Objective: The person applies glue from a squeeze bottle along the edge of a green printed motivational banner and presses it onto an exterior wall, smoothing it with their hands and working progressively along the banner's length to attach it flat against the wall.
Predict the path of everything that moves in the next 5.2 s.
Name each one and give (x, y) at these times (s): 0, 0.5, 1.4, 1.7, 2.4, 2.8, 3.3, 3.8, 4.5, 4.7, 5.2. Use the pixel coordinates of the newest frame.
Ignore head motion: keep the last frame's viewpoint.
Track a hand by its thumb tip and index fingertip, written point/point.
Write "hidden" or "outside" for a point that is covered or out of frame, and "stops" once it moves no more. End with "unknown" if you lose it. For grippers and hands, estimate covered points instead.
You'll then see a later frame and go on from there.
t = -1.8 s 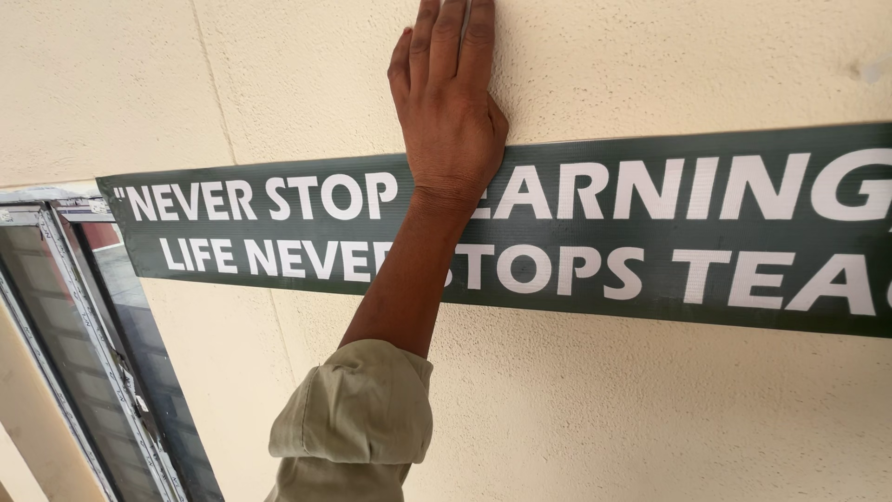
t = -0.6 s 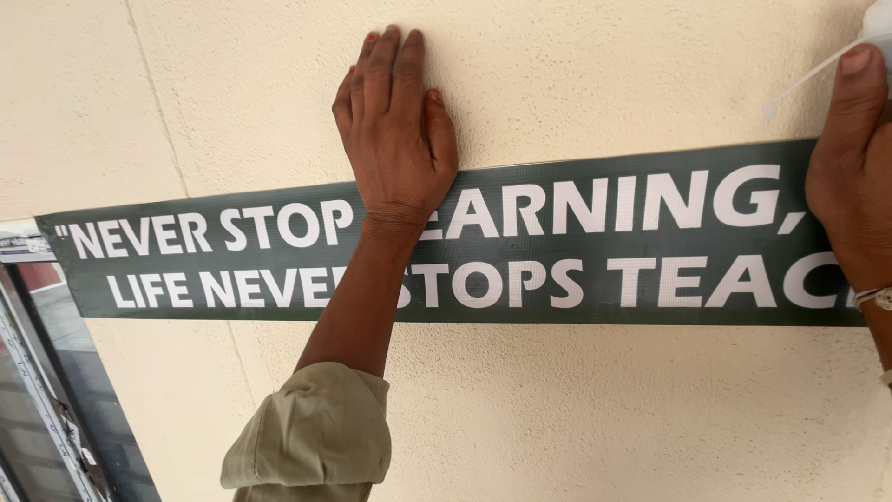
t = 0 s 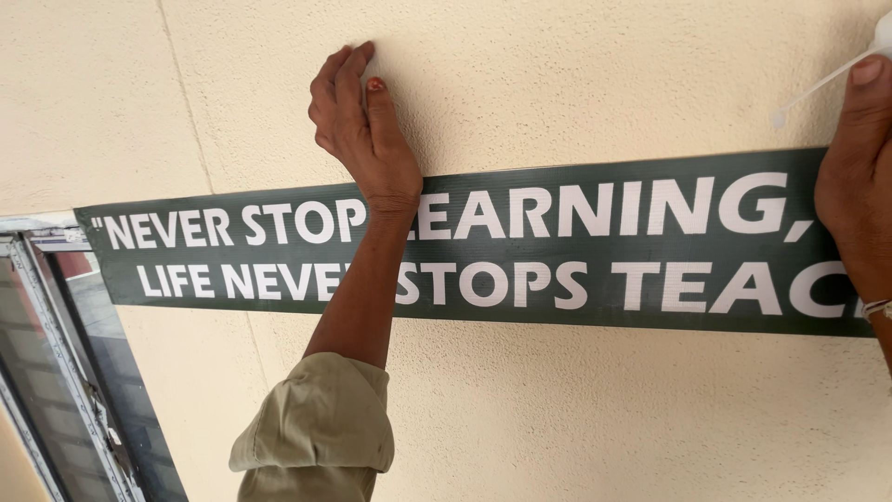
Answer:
small white glue squeeze bottle: (885, 33) outside outside outside outside outside outside outside outside outside outside
left hand: (375, 87)/(370, 48) (443, 73)/(421, 35) (862, 178)/outside (857, 185)/outside (884, 189)/outside (877, 196)/outside (876, 199)/(890, 165) (862, 201)/(869, 171) (868, 208)/(873, 180) (870, 207)/(880, 175) (842, 211)/(872, 136)
right hand: (838, 80)/(830, 66) outside outside outside outside outside outside outside outside outside outside

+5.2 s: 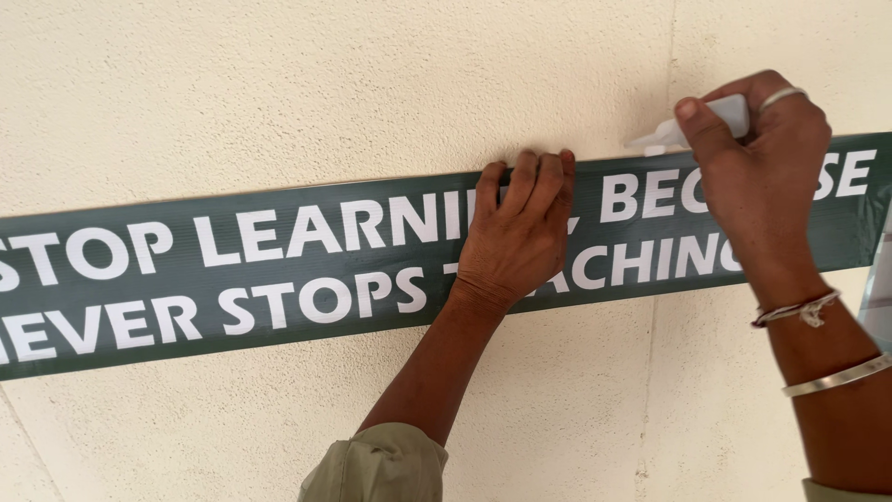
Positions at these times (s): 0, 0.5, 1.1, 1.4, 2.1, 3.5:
small white glue squeeze bottle: (712, 120) (713, 67) (568, 53) (580, 47) (572, 36) hidden
left hand: (560, 207)/(566, 153) (566, 206)/(569, 141) (535, 168)/(496, 108) (542, 168)/(522, 101) (258, 101)/(214, 24) (244, 130)/(248, 109)
right hand: (688, 105)/(701, 117) (697, 63)/(715, 55) (561, 64)/(583, 35) (565, 55)/(593, 19) (558, 83)/(563, 82) (563, 89)/(561, 110)

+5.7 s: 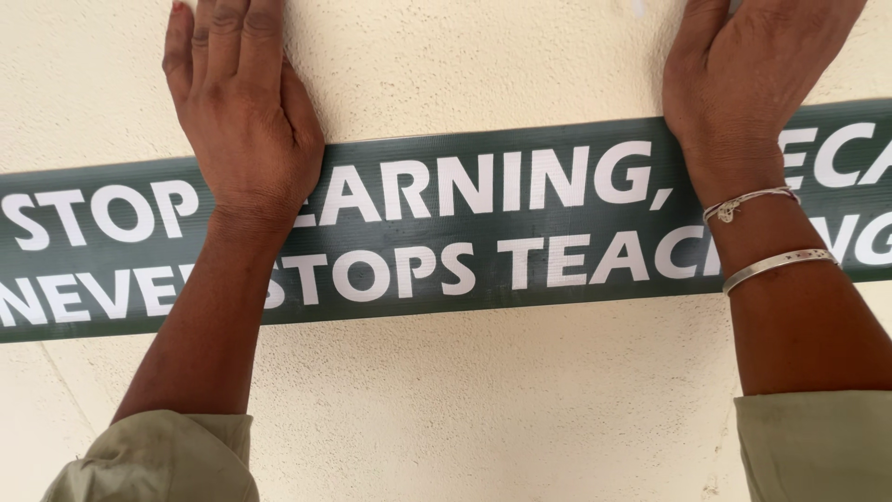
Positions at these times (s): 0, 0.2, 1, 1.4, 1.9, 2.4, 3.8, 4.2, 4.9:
left hand: (271, 62)/outside (268, 61)/outside (271, 53)/outside (274, 55)/outside (275, 53)/outside (268, 56)/outside (182, 29)/outside (157, 15)/outside (247, 78)/(223, 11)

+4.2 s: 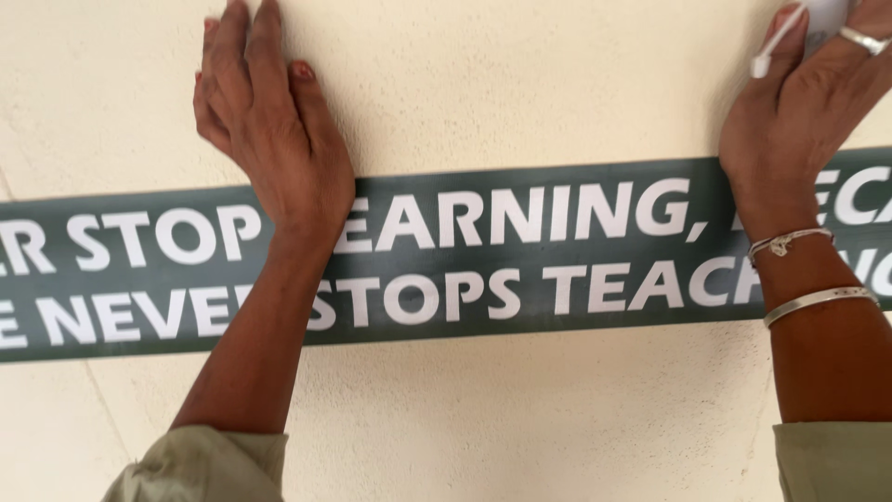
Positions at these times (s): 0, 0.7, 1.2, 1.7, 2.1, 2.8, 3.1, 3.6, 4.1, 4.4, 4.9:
small white glue squeeze bottle: (824, 17) outside outside outside outside (830, 332) (864, 331) (839, 323) (849, 317) (810, 311) outside
left hand: (295, 68)/(269, 7) (384, 128)/(368, 70) (632, 335)/(643, 289) (699, 337)/(707, 328) (714, 314)/(713, 309) (697, 302)/(706, 292) (691, 303)/(700, 295) (690, 302)/(702, 292) (685, 305)/(696, 293) stops
right hand: (784, 60)/(805, 40) (878, 8)/outside outside outside outside (793, 341)/(828, 313) (817, 337)/(851, 308) (797, 325)/(825, 303) (803, 316)/(834, 297) (775, 317)/(806, 297) (863, 315)/outside

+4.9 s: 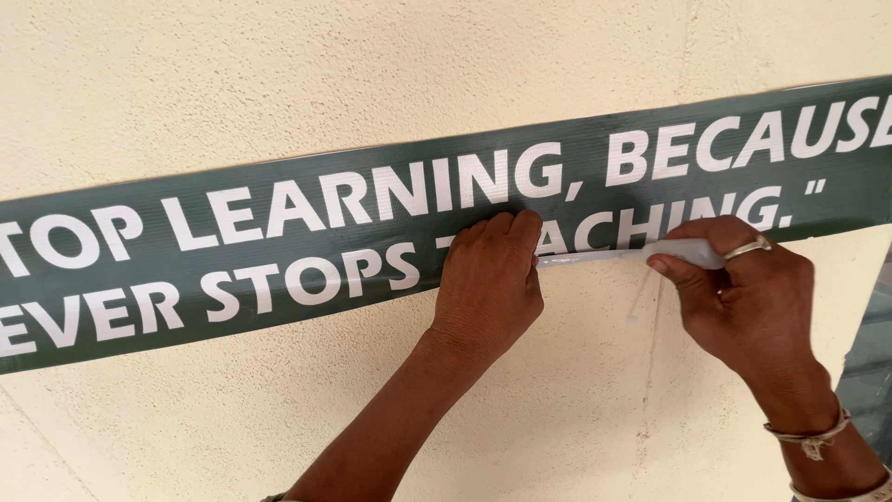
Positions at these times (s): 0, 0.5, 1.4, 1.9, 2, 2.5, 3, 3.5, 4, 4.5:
small white glue squeeze bottle: (686, 252) (724, 253) (619, 152) (633, 137) (624, 142) (595, 178) (575, 183) (548, 194) (553, 189) (547, 185)
left hand: (522, 264)/(529, 252) (522, 256)/(529, 246) (529, 289)/(542, 271) (572, 237)/(561, 176) (573, 237)/(562, 175) (580, 260)/(551, 179) (533, 265)/(518, 193) (509, 277)/(501, 215) (528, 301)/(508, 241) (524, 302)/(509, 242)
right hand: (651, 254)/(675, 240) (689, 254)/(712, 242) (601, 149)/(625, 126) (613, 141)/(638, 120) (609, 143)/(632, 121) (585, 179)/(604, 158) (564, 186)/(579, 165) (539, 195)/(550, 175) (538, 190)/(552, 159) (540, 189)/(545, 160)

